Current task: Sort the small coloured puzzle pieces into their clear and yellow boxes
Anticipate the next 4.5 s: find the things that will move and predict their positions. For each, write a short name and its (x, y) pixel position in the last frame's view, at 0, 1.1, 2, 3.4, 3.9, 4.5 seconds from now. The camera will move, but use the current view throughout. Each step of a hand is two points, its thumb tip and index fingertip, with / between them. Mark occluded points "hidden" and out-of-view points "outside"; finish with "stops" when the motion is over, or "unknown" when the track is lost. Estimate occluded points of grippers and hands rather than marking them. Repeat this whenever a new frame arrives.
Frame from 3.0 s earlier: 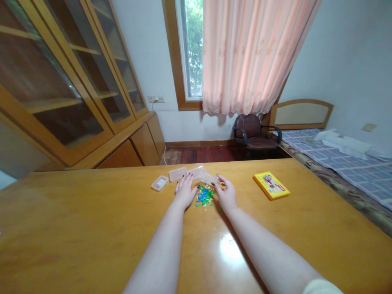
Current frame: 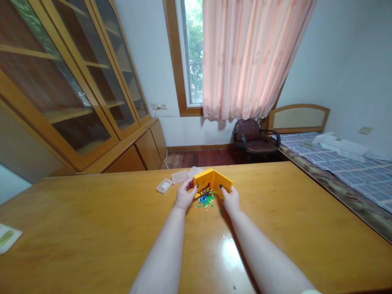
yellow puzzle box: (213, 181) (208, 181) (231, 174) stops
clear plastic box: (191, 176) (191, 176) (191, 176) (191, 176) (191, 176) (200, 178)
pile of small coloured puzzle pieces: (206, 199) (206, 199) (210, 195) hidden (210, 220) (211, 220)
left hand: (198, 186)/(195, 178) (202, 191)/(203, 178) (206, 196)/(200, 186) (220, 213)/(223, 205) (201, 202)/(202, 198) (200, 183)/(200, 168)
right hand: (220, 186)/(220, 184) (212, 195)/(212, 184) (231, 181)/(227, 174) (215, 214)/(216, 202) (217, 207)/(218, 195) (225, 196)/(230, 188)

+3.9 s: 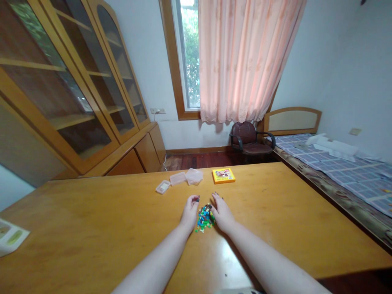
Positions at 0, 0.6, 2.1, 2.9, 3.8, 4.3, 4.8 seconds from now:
yellow puzzle box: (224, 176) (224, 176) (224, 176) (224, 176) (224, 176) (221, 177) (214, 181)
small clear box with white label: (163, 187) (163, 187) (163, 187) (163, 187) (211, 163) (217, 165) (210, 169)
clear plastic box: (178, 178) (178, 178) (178, 174) (220, 166) (220, 166) (220, 166) (211, 173)
clear plastic box: (194, 175) (196, 176) (222, 170) (222, 170) (222, 170) (222, 170) (212, 176)
clear plastic box: (192, 180) (195, 179) (222, 174) (222, 174) (222, 174) (222, 174) (213, 180)
left hand: (197, 202)/(198, 198) (197, 184)/(197, 170) (181, 179)/(177, 168) (205, 174)/(201, 163) (211, 169)/(214, 160) (211, 167)/(207, 157) (208, 181)/(201, 169)
right hand: (212, 206)/(213, 195) (220, 195)/(225, 188) (220, 196)/(223, 189) (233, 187)/(235, 183) (228, 183)/(228, 176) (227, 183)/(226, 177) (218, 189)/(219, 179)

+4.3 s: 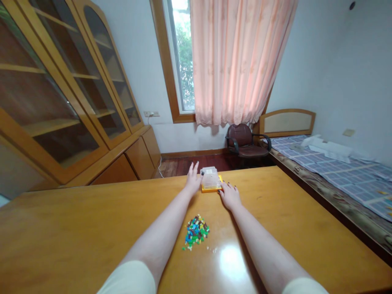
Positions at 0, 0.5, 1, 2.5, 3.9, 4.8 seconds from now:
yellow puzzle box: (213, 185) (205, 190) (192, 190) stops
small clear box with white label: (209, 171) (202, 176) (191, 177) stops
clear plastic box: (209, 175) (202, 180) (190, 181) stops
clear plastic box: (210, 179) (202, 185) (189, 186) stops
clear plastic box: (211, 183) (203, 189) (190, 190) stops
pile of small coloured puzzle pieces: (197, 232) (197, 232) (197, 232) (197, 232) (204, 230) (198, 222)
left hand: (202, 174)/(198, 163) (199, 189)/(193, 176) (187, 194)/(180, 181) (189, 200)/(183, 184) (208, 242)/(211, 221) (197, 223)/(195, 209)
right hand: (220, 191)/(219, 183) (210, 197)/(212, 186) (199, 198)/(200, 188) (201, 198)/(202, 186) (221, 216)/(220, 208) (203, 212)/(200, 208)

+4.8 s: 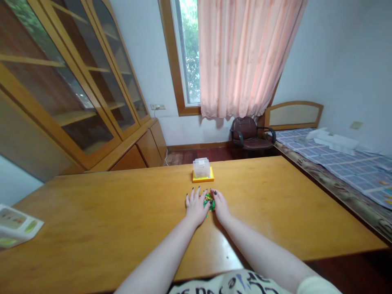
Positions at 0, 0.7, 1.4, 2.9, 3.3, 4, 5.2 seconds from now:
left hand: (208, 202)/(206, 191) (211, 209)/(206, 195) (202, 194)/(197, 184) (207, 203)/(205, 188) (200, 216)/(190, 199) (210, 221)/(195, 200) (190, 186)/(191, 180)
right hand: (215, 192)/(211, 190) (215, 199)/(214, 189) (212, 203)/(213, 188) (205, 206)/(204, 188) (218, 219)/(224, 196) (213, 221)/(221, 197) (225, 181)/(224, 181)

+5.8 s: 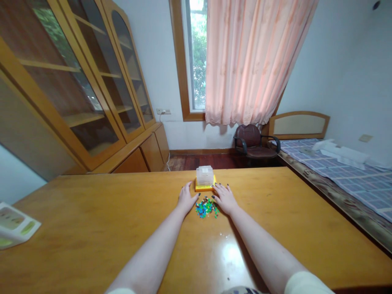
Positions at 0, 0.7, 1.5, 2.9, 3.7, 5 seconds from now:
yellow puzzle box: (206, 185) (210, 183) (224, 181) (227, 181) stops
small clear box with white label: (205, 170) (200, 171) (195, 179) (163, 180) (175, 185) (161, 187)
clear plastic box: (205, 174) (200, 174) (195, 181) (167, 180) (177, 188) (177, 184)
clear plastic box: (205, 178) (200, 178) (195, 185) (176, 188) (192, 187) (193, 184)
clear plastic box: (205, 182) (201, 181) (196, 189) (209, 186) stops
left hand: (198, 193)/(192, 181) (200, 186)/(189, 170) (194, 193)/(186, 174) (165, 188)/(162, 178) (176, 193)/(174, 179) (173, 198)/(171, 187)
right hand: (214, 196)/(213, 186) (216, 193)/(217, 188) (230, 189)/(232, 185) (227, 190)/(227, 185) (230, 188)/(231, 185) (219, 195)/(220, 189)

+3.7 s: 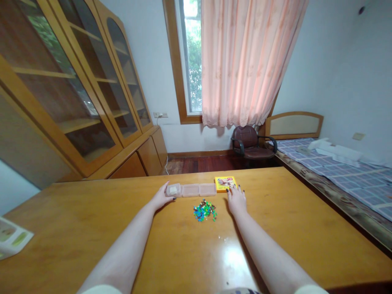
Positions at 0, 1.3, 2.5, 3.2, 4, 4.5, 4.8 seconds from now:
small clear box with white label: (173, 189) (159, 191) stops
left hand: (174, 197)/(172, 182) (171, 202)/(170, 191) (203, 220)/(201, 200) (210, 219)/(211, 202) (209, 217)/(212, 206) stops
right hand: (229, 190)/(229, 187) (218, 197)/(218, 191) (218, 206)/(217, 197) (219, 212)/(214, 206) (221, 204)/(221, 197) (220, 207)/(219, 200) (216, 214)/(212, 208)

